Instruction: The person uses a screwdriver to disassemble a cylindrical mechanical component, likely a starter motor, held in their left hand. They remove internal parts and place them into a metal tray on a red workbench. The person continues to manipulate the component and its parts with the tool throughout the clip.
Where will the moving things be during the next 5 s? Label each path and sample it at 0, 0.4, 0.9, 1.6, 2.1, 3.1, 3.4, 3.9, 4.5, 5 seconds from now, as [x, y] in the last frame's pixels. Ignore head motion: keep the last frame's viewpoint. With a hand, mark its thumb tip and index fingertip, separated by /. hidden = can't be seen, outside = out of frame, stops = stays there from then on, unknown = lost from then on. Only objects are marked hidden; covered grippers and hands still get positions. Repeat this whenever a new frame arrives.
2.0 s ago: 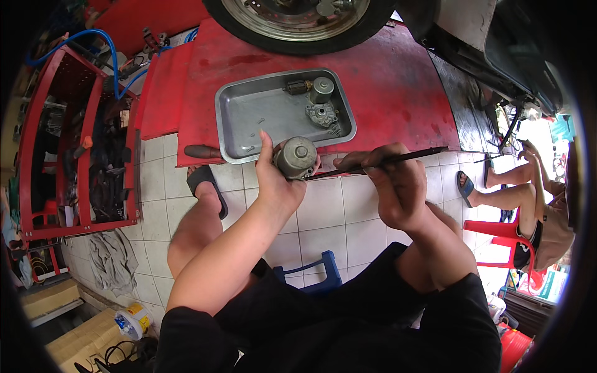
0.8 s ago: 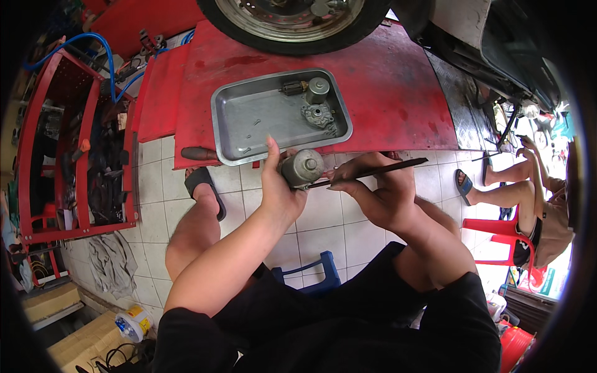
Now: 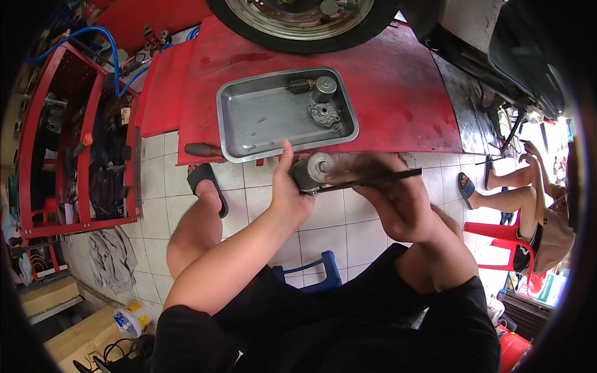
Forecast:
grey cylindrical starter motor: [313, 172] [316, 172] [316, 171] [315, 170] [315, 171] [317, 173] [317, 174] [319, 178] [315, 177] [287, 149]
long black screwdriver: [369, 181] [375, 178] [370, 185] [367, 182] [369, 177] [368, 188] [362, 205] [357, 202] [362, 199] [367, 156]
left hand: [280, 142]/[309, 148] [286, 142]/[312, 149] [284, 141]/[313, 149] [285, 139]/[306, 154] [284, 140]/[312, 149] [286, 142]/[314, 150] [285, 143]/[313, 151] [290, 143]/[313, 157] [285, 141]/[307, 159] [251, 119]/[284, 131]
right hand: [354, 188]/[351, 172] [351, 194]/[356, 160] [364, 187]/[361, 178] [355, 193]/[356, 174] [354, 184]/[356, 164] [360, 195]/[352, 174] [354, 214]/[352, 196] [354, 207]/[344, 198] [352, 202]/[342, 197] [361, 161]/[356, 152]

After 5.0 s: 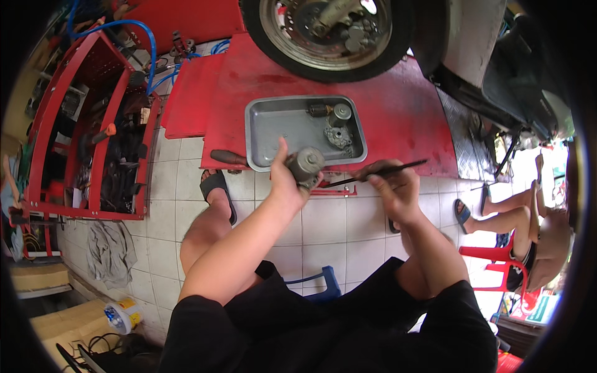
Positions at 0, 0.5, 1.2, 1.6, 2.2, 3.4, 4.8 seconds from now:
grey cylindrical starter motor: [305, 165] [229, 118] [271, 121] [319, 159] [311, 157] [322, 169] [337, 182]
long black screwdriver: [375, 173] [307, 129] [325, 130] [371, 152] [353, 150] [361, 149] [344, 162]
left hand: [276, 136]/[303, 149] [195, 110]/[231, 104] [224, 95]/[271, 104] [288, 121]/[330, 144] [284, 121]/[327, 135] [299, 125]/[336, 144] [314, 141]/[343, 162]
right hand: [370, 177]/[366, 170] [304, 143]/[306, 132] [321, 138]/[327, 133] [357, 158]/[356, 157] [336, 145]/[335, 145] [343, 148]/[342, 147] [340, 178]/[341, 169]

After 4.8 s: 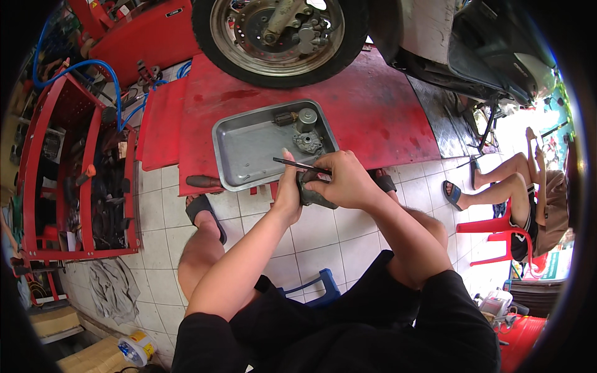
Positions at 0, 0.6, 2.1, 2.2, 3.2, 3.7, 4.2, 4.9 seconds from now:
long black screwdriver: [315, 169] [311, 168] [345, 166] [344, 167] [341, 152] stops
left hand: [283, 152]/[317, 168] [282, 151]/[316, 164] [295, 158]/[321, 155] [294, 157]/[321, 155] [290, 158]/[317, 162] stops
right hand: [313, 186]/[313, 176] [311, 184]/[311, 167] [330, 172]/[330, 164] [330, 173]/[331, 165] [334, 156]/[330, 136] [325, 161]/[321, 141] stops

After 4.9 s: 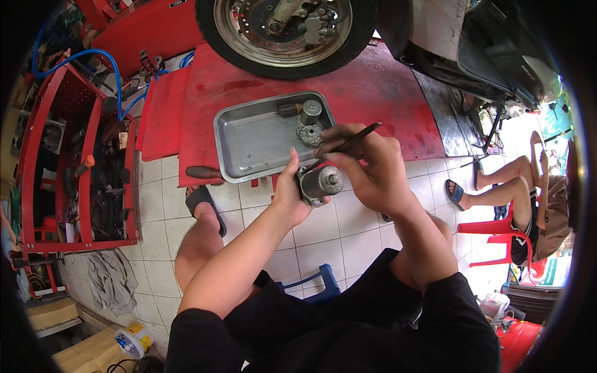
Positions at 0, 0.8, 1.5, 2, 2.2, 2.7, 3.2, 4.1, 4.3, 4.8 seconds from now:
long black screwdriver: [344, 145] [343, 144] [351, 158] [352, 163] [353, 166] [354, 157] [349, 160] stops
right hand: [332, 156]/[330, 134] [332, 162]/[328, 141] [331, 171]/[323, 168] [326, 175]/[318, 170] [327, 180]/[318, 171] [323, 172]/[317, 167] [318, 171]/[314, 168] [313, 172]/[308, 165] stops

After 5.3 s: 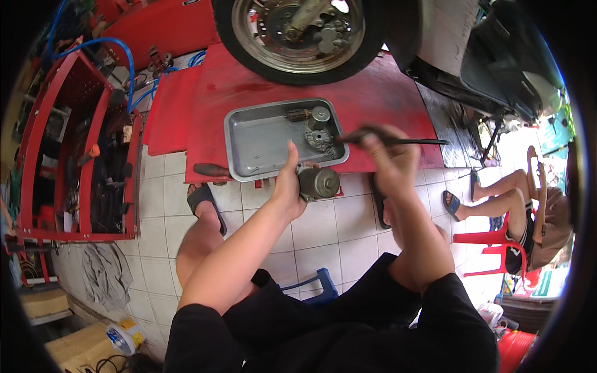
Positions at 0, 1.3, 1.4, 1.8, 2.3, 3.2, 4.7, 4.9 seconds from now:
grey cylindrical starter motor: [318, 182] [217, 123] [222, 123] [270, 146] [306, 181] [295, 193] [304, 198] [302, 197]
long black screwdriver: [392, 141] [272, 150] [278, 145] [369, 147] [369, 174] [314, 178] [330, 193] [328, 192]
left hand: [284, 141]/[316, 158] [178, 123]/[215, 107] [182, 121]/[222, 108] [230, 117]/[276, 127] [282, 131]/[325, 162] [278, 143]/[317, 171] [285, 143]/[332, 173] [286, 144]/[330, 173]
right hand: [367, 138]/[361, 125] [268, 159]/[274, 152] [273, 153]/[280, 147] [339, 155]/[342, 151] [344, 180]/[344, 172] [327, 195]/[326, 182] [329, 207]/[329, 190] [328, 206]/[328, 187]

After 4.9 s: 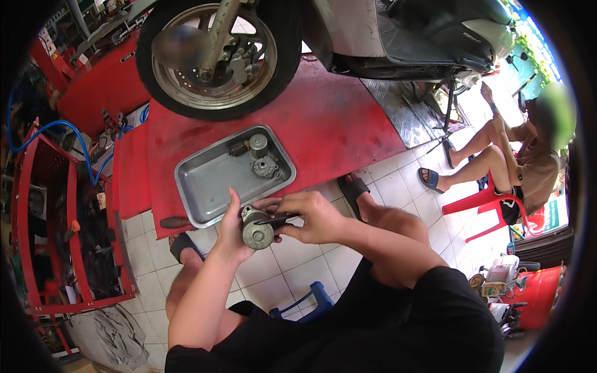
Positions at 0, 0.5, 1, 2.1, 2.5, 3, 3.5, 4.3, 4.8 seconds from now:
grey cylindrical starter motor: [257, 230] [260, 227] [262, 224] [264, 225] [265, 225] [266, 225] [260, 223] [246, 222] [256, 221]
long black screwdriver: [278, 219] [278, 217] [281, 213] [280, 212] [281, 211] [281, 211] [278, 209] [308, 196] [334, 185]
left hand: [227, 185]/[278, 199] [232, 185]/[280, 200] [234, 187]/[278, 202] [238, 188]/[280, 203] [239, 187]/[283, 203] [240, 187]/[285, 203] [231, 187]/[277, 200] [219, 183]/[264, 199] [222, 182]/[273, 196]
right hand: [282, 232]/[276, 215] [286, 230]/[278, 212] [285, 228]/[283, 213] [284, 232]/[280, 212] [287, 230]/[284, 213] [286, 232]/[284, 213] [287, 229]/[271, 205] [303, 183]/[306, 174] [332, 185]/[326, 180]

